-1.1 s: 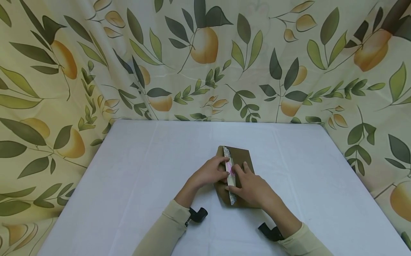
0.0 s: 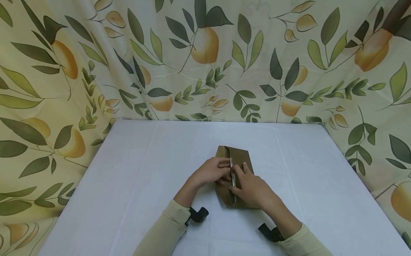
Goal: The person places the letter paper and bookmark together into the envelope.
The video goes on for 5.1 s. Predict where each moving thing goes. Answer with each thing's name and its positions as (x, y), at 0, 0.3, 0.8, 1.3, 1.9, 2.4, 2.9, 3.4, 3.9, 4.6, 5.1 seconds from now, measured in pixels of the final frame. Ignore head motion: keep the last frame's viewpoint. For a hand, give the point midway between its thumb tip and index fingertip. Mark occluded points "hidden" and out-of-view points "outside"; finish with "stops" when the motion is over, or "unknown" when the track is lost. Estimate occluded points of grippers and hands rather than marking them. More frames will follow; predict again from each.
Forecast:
left hand: (238, 165) (232, 161) (225, 158) (227, 160) (227, 162) (232, 164) (234, 167) (234, 168) (240, 167) (242, 178) (239, 180)

